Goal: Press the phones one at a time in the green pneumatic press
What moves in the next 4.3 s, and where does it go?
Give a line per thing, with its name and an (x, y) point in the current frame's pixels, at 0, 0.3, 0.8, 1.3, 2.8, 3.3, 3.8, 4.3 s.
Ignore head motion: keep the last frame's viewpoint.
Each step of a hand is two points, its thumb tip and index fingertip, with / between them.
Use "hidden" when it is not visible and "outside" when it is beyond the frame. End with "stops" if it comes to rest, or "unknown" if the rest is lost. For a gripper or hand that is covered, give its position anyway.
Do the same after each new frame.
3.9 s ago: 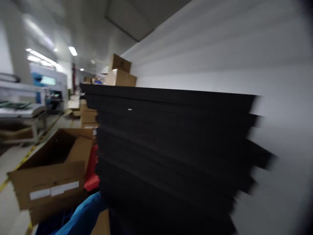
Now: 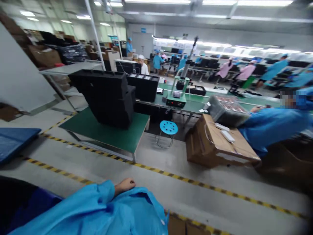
phone with blue tape strips on its back: (177, 95) (177, 95) (177, 95) (177, 95) hidden (159, 76) (155, 79) (155, 79)
phone with blue tape strips on its back: (164, 100) (164, 100) (164, 100) (164, 100) (164, 100) (164, 100) (164, 99) (170, 96)
left hand: (138, 185)/(135, 186) (148, 160)/(146, 161) (160, 126)/(157, 126) (151, 92)/(150, 92) unknown

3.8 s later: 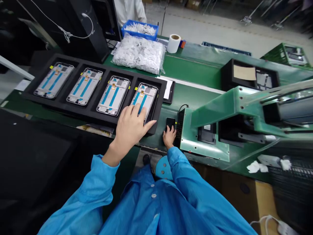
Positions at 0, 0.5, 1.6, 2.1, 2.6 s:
phone with blue tape strips on its back: (170, 126) (189, 156) (222, 150) (215, 139) (209, 130)
left hand: (154, 121)/(147, 109) (152, 130)/(152, 120) (171, 187)/(172, 181) (168, 191)/(168, 185) (183, 161)/(186, 149)
right hand: (165, 132)/(167, 127) (197, 162)/(185, 151) (233, 148)/(216, 145) unknown

